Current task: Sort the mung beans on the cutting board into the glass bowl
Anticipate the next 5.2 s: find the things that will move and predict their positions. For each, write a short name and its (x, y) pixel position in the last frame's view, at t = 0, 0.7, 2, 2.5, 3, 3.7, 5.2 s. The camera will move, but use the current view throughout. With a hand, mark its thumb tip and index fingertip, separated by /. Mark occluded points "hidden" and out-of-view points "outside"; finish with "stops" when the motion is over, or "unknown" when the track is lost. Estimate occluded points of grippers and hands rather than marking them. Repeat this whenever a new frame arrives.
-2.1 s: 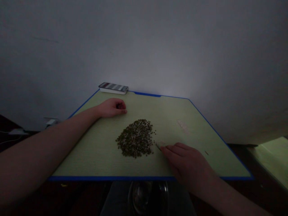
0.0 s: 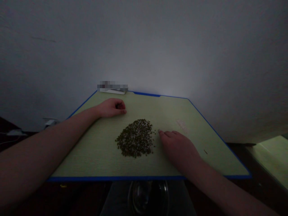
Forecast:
clear plastic protractor: (160, 132) (169, 124) (155, 127) (158, 133) (157, 132) (160, 133) (162, 138)
right hand: (168, 140)/(159, 133) (174, 126)/(168, 120) (160, 126)/(152, 125) (163, 129)/(155, 130) (161, 129)/(153, 129) (166, 131)/(158, 131) (166, 135)/(160, 135)

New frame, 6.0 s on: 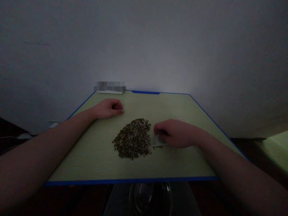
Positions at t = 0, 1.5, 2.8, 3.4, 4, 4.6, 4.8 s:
clear plastic protractor: (158, 140) (156, 169) (154, 159) (156, 162) (156, 162) (150, 163) (152, 156)
right hand: (164, 137)/(158, 138) (165, 164)/(159, 167) (169, 169)/(153, 163) (167, 175)/(155, 171) (167, 176)/(154, 172) (161, 177)/(149, 173) (161, 168)/(151, 167)

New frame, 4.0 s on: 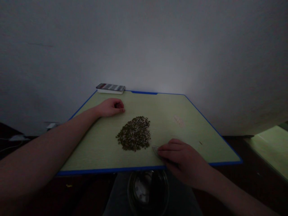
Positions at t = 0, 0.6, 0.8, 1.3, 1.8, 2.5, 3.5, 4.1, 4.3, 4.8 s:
clear plastic protractor: (156, 151) (151, 151) (153, 146) (159, 147) (152, 151) (152, 147) (155, 139) (157, 140) (156, 139) (157, 142)
right hand: (166, 160)/(155, 158) (161, 162)/(151, 159) (161, 155)/(153, 155) (169, 156)/(158, 153) (161, 162)/(151, 160) (161, 155)/(152, 156) (163, 145)/(154, 143) (164, 147)/(155, 145) (162, 144)/(153, 143) (164, 149)/(155, 147)

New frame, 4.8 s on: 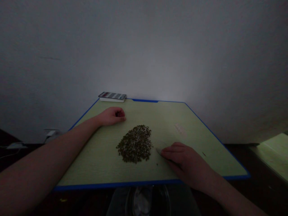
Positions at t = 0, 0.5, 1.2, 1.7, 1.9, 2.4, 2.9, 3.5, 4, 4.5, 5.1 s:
clear plastic protractor: (160, 152) (155, 154) (157, 150) (162, 145) (156, 147) (171, 134) (178, 123) (170, 121) (166, 142) (164, 141) (171, 138)
right hand: (168, 160)/(158, 158) (164, 163)/(153, 161) (166, 158)/(154, 155) (169, 152)/(159, 151) (163, 155)/(154, 153) (173, 136)/(168, 136) (179, 126)/(177, 125) (174, 124)/(171, 124) (163, 140)/(163, 141) (164, 141)/(164, 141) (169, 137)/(168, 136)

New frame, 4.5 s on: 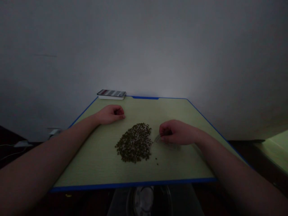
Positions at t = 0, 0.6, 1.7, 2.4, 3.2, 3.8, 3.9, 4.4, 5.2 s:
clear plastic protractor: (163, 140) (171, 137) (162, 127) (170, 139) (165, 140) (162, 142) (164, 141) (161, 140) (160, 140)
right hand: (163, 141)/(163, 140) (168, 136)/(167, 135) (165, 125)/(160, 126) (169, 136)/(166, 137) (164, 137)/(162, 138) (162, 138)/(159, 139) (161, 138)/(159, 138) (160, 137)/(157, 137) (160, 137)/(155, 139)

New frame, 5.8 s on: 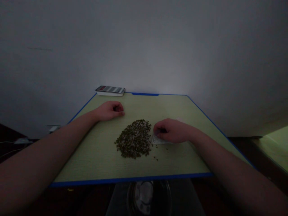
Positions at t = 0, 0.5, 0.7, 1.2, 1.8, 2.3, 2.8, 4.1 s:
clear plastic protractor: (160, 139) (159, 138) (161, 140) (159, 138) (161, 140) (163, 142) (162, 143) (157, 149)
right hand: (161, 136)/(157, 137) (159, 135)/(154, 136) (163, 137)/(158, 139) (159, 135)/(153, 136) (162, 137)/(158, 139) (165, 139)/(161, 141) (164, 140)/(160, 141) (160, 145)/(156, 148)

